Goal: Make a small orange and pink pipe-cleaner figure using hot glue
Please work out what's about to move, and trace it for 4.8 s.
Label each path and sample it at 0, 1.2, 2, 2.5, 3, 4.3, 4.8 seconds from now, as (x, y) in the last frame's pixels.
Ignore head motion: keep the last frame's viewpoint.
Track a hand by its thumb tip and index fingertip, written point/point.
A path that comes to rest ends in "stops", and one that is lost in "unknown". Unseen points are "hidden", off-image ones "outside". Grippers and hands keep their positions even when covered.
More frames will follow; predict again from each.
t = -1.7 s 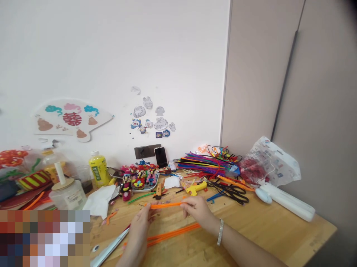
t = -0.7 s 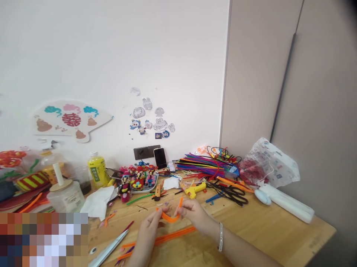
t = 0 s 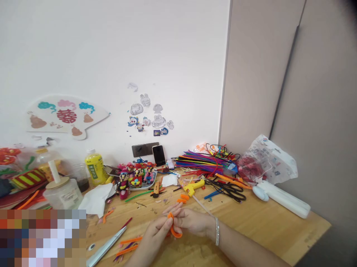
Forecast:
orange pipe cleaner: (175, 231) (169, 210) (170, 215) (171, 212) (173, 211) (174, 208) (173, 206)
left hand: (175, 218)/(180, 236) (169, 210)/(170, 215) (170, 216)/(170, 226) (168, 214)/(166, 226) (168, 212)/(165, 225) stops
right hand: (176, 219)/(180, 233) (169, 213)/(173, 221) (170, 217)/(175, 221) (176, 209)/(180, 212) (177, 205)/(182, 214) (180, 200)/(187, 208) (180, 199)/(186, 207)

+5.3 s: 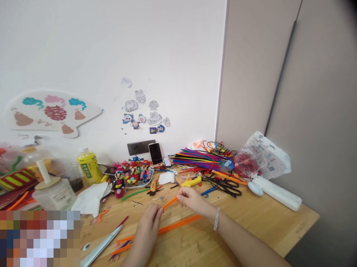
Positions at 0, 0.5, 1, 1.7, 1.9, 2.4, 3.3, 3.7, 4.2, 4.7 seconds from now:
orange pipe cleaner: (170, 203) (166, 201) (170, 202) (172, 211) (170, 215) (172, 218) (168, 212) (168, 214) (167, 214) (179, 196)
left hand: (164, 209)/(164, 216) (164, 207)/(162, 219) (166, 209)/(164, 222) (170, 212)/(167, 224) (170, 212)/(166, 226) (171, 216)/(170, 227) (168, 212)/(165, 224) (168, 210)/(164, 225) (164, 214)/(164, 226) (167, 227)/(168, 227)
right hand: (175, 196)/(180, 201) (177, 193)/(178, 195) (175, 197)/(178, 203) (175, 206)/(175, 211) (173, 216)/(178, 219) (173, 223)/(178, 222) (169, 215)/(174, 220) (171, 215)/(175, 220) (170, 215)/(172, 219) (180, 198)/(185, 194)

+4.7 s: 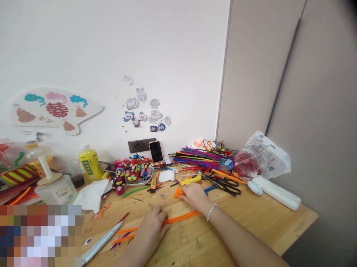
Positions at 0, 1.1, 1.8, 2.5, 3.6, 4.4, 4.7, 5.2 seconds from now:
orange pipe cleaner: (170, 220) (167, 204) (175, 213) (169, 234) (179, 234) (162, 203) (162, 198) (162, 194)
left hand: (167, 225)/(168, 225) (162, 210)/(160, 211) (152, 197)/(153, 201) (161, 202)/(158, 209) (166, 205)/(164, 211) (154, 199)/(154, 206) (147, 195)/(147, 202) (144, 195)/(145, 201)
right hand: (180, 196)/(185, 193) (179, 199)/(185, 199) (185, 182)/(185, 179) (171, 218)/(167, 217) (166, 207)/(168, 222) (169, 200)/(174, 211) (174, 195)/(179, 204) (177, 190)/(181, 200)

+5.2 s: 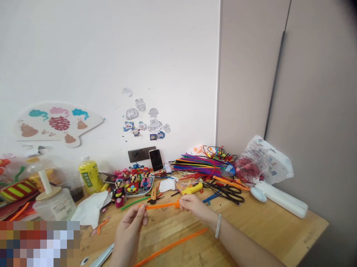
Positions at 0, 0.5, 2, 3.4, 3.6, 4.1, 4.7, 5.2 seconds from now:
orange pipe cleaner: (162, 205) (162, 206) (165, 215) (173, 234) (173, 230) (171, 226) (172, 224) (176, 216)
left hand: (144, 206)/(145, 213) (144, 207)/(143, 213) (153, 213)/(149, 220) (170, 225)/(167, 230) (167, 220)/(165, 229) (167, 217)/(161, 228) (166, 222)/(161, 236) (170, 220)/(168, 237)
right hand: (178, 200)/(182, 210) (177, 201)/(178, 211) (173, 218)/(169, 210) (172, 229)/(174, 237) (169, 223)/(170, 228) (165, 235)/(172, 233) (171, 227)/(177, 227) (170, 228)/(174, 227)

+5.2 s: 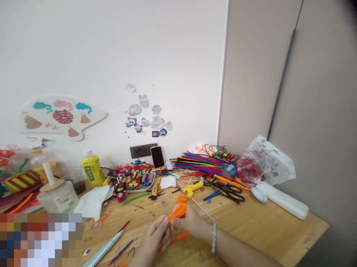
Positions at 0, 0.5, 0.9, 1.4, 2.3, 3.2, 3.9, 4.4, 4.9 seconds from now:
orange pipe cleaner: (177, 212) (179, 212) (180, 209) (178, 213) (175, 210) (176, 208) (170, 223) (171, 220) (170, 209)
left hand: (171, 216)/(169, 232) (172, 220)/(169, 235) (178, 222)/(171, 238) (177, 222)/(171, 240) (171, 218)/(167, 235) (171, 216)/(171, 231) (169, 214)/(172, 233) (170, 216)/(168, 232) unknown
right hand: (172, 223)/(175, 222) (171, 214)/(177, 225) (172, 211)/(179, 220) (177, 199)/(180, 218) (182, 201)/(182, 214) (174, 207)/(172, 212) (173, 215)/(175, 219) (171, 218)/(168, 220) (171, 212)/(171, 217)

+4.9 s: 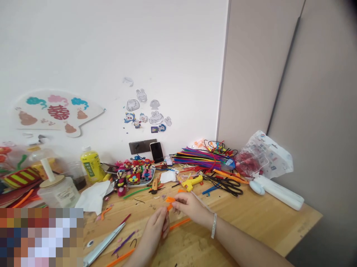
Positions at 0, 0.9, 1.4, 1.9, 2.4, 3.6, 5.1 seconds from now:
orange pipe cleaner: (170, 202) (171, 205) (173, 205) (173, 203) (172, 207) (174, 206) (172, 211)
right hand: (171, 205)/(171, 210) (172, 206)/(173, 206) (172, 198)/(173, 205) (172, 202)/(175, 208) (170, 204)/(174, 209) (176, 195)/(177, 203) (174, 209)/(175, 215)

